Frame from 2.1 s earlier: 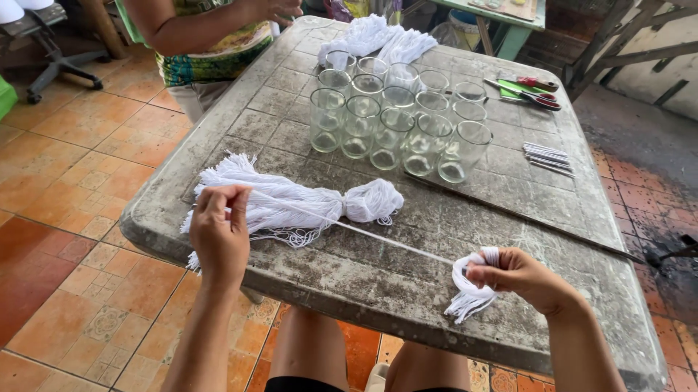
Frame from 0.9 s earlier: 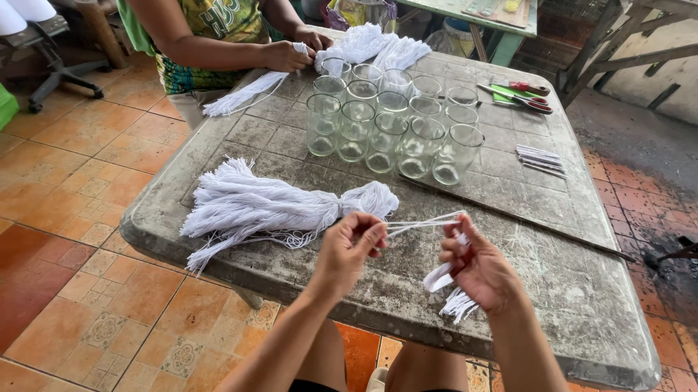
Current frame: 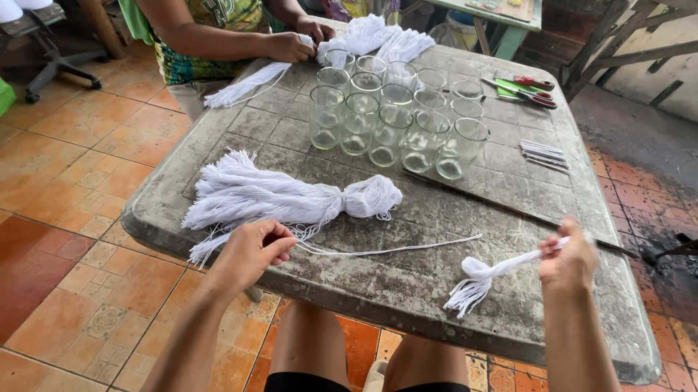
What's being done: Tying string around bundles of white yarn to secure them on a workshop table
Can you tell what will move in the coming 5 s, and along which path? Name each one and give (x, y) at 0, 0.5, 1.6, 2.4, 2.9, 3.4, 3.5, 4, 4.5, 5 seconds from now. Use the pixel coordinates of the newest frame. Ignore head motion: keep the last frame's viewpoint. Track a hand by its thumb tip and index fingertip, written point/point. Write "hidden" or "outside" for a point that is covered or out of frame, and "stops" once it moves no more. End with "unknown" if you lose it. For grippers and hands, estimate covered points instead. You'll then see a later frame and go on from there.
small bundle of white yarn: (496, 269) (432, 262) (423, 262) (413, 273) (415, 276) (413, 281) stops
single white string: (376, 252) (383, 245) (351, 237) (393, 244) (390, 247) (382, 255) (383, 255) (386, 262) (388, 265) (389, 267)
left hand: (295, 241)/(293, 244) (367, 210)/(363, 211) (402, 247)/(406, 261) (388, 217)/(387, 222) (387, 221)/(386, 225) (368, 214)/(370, 220) (367, 212)/(370, 219) (371, 216)/(369, 221) (378, 217)/(369, 215) (377, 217)/(368, 213)
right hand: (562, 219)/(567, 222) (372, 230)/(371, 215) (404, 215)/(405, 210) (395, 224)/(400, 225) (400, 216)/(398, 222) (396, 228)/(394, 232) (397, 228)/(394, 230) (400, 230)/(396, 235) (393, 237)/(396, 239) (395, 233)/(392, 233)

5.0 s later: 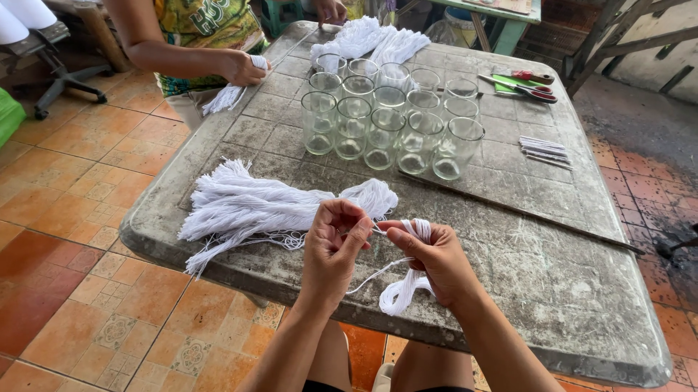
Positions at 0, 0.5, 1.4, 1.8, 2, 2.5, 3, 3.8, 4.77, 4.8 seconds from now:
small bundle of white yarn: (408, 285) (408, 286) (404, 271) (405, 271) (400, 278) (393, 278) (393, 261) (403, 273) stops
single white string: (382, 268) (382, 269) (368, 270) (368, 267) (373, 264) (385, 262) (384, 245) (394, 252) (398, 232) (398, 233)
left hand: (367, 219)/(358, 215) (366, 219)/(361, 215) (374, 237)/(371, 216) (375, 239)/(369, 217) (373, 235)/(368, 216) (383, 232)/(378, 221) (390, 239)/(395, 243) (384, 249)/(384, 263) (379, 248)/(385, 255) (379, 248)/(385, 255)
right hand: (387, 234)/(385, 234) (391, 234)/(391, 232) (381, 233)/(388, 231) (387, 230)/(389, 226) (394, 234)/(391, 233) (399, 226)/(391, 236) (418, 195)/(387, 187) (425, 205)/(422, 214) (444, 202)/(426, 188) (447, 200)/(428, 187)

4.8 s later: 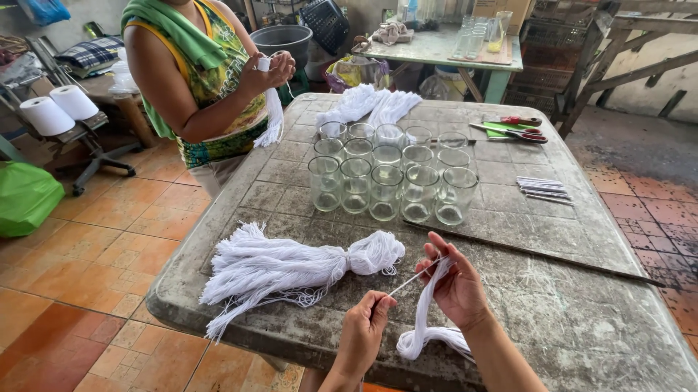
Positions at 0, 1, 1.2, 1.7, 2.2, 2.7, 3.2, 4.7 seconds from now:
small bundle of white yarn: (420, 321) (443, 367) (434, 343) (475, 327) (493, 321) (511, 316) (486, 307) (595, 307)
right hand: (449, 248)/(430, 236) (455, 317)/(415, 318) (522, 286)/(492, 277) (615, 277)/(593, 269) unknown

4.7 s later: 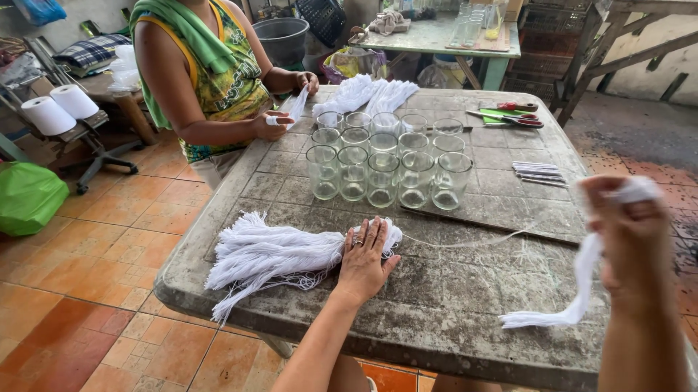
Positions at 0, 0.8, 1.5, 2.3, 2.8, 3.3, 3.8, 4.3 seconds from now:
small bundle of white yarn: (583, 278) (480, 280) (524, 284) (483, 288) (474, 274) (475, 281) stops
single white string: (480, 242) (435, 276) (465, 236) (457, 277) (406, 272) (442, 276) (403, 277) (448, 275)
left hand: (398, 255)/(384, 220) (419, 234)/(424, 203) (377, 252)/(387, 242) (368, 300)/(352, 293) (346, 282)/(339, 285) (347, 277)/(349, 273) (330, 276)/(329, 263) (333, 269)/(333, 257)
right hand: (588, 187)/(597, 192) (437, 238)/(438, 242) (562, 213)/(559, 217) (391, 287)/(393, 275) (408, 251)/(408, 256) (374, 289)/(378, 273) (391, 260)/(394, 259) (376, 284)/(382, 274)

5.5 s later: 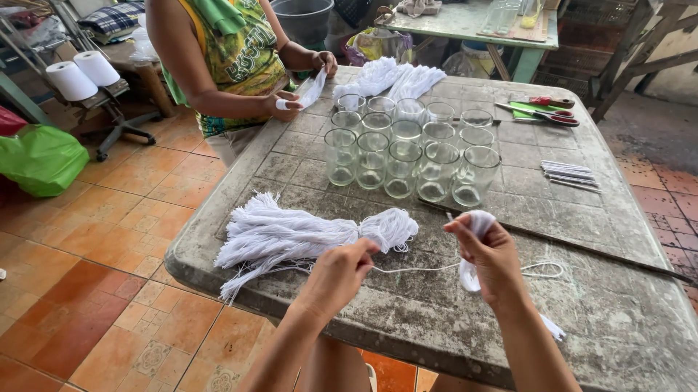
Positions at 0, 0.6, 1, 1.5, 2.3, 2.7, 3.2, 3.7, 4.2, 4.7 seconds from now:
small bundle of white yarn: (471, 274) (497, 287) (490, 282) (491, 282) (491, 284) (459, 287) (456, 293) (490, 306) (503, 302) (507, 291)
single white string: (431, 268) (419, 265) (414, 264) (412, 270) (414, 272) (430, 276) (404, 245) (389, 238) (393, 244) (416, 233)
left hand: (368, 270)/(377, 256) (396, 245)/(411, 217) (397, 244)/(408, 220) (385, 234)/(392, 216) (408, 258)/(410, 242) (409, 254)/(414, 251) (372, 217)/(369, 218) (303, 194)/(300, 195) (286, 219)/(281, 222) (296, 240)/(291, 243)
right hand: (456, 227)/(457, 228) (406, 242)/(414, 236) (402, 247)/(407, 239) (402, 247)/(410, 230) (404, 254)/(413, 245) (409, 256)/(426, 249) (420, 267)/(421, 256) (469, 279)/(468, 283) (486, 263)/(488, 270) (508, 227)/(507, 229)

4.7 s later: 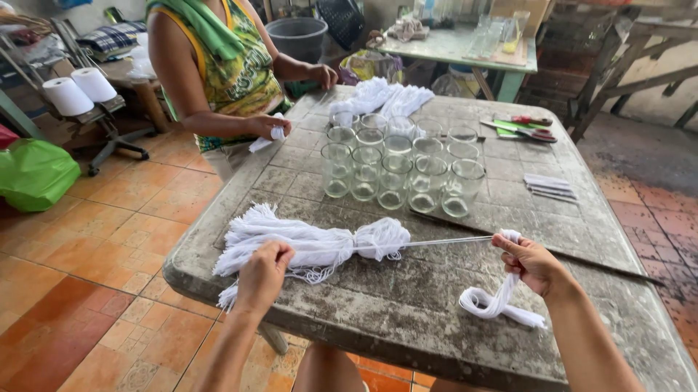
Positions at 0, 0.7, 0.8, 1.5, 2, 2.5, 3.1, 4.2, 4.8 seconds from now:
small bundle of white yarn: (496, 299) (520, 241) (508, 248) (439, 257) (420, 268) (433, 279) (438, 284) (414, 297) (419, 297)
single white string: (409, 244) (425, 253) (437, 271) (411, 275) (350, 245) (372, 254) (409, 241) (393, 284) (394, 287)
left hand: (293, 250)/(289, 253) (352, 271)/(345, 250) (380, 235)/(376, 211) (397, 202)/(394, 199) (392, 225)/(392, 220) (418, 240)/(414, 236) (413, 234)/(410, 233) (393, 238)/(393, 240) (396, 243)/(395, 248)
right hand: (496, 237)/(495, 239) (481, 174)/(497, 173) (454, 184)/(468, 182) (403, 205)/(406, 199) (410, 227)/(408, 224) (419, 225)/(427, 229) (412, 243)/(421, 245) (408, 248)/(409, 255) (408, 254)/(410, 260)

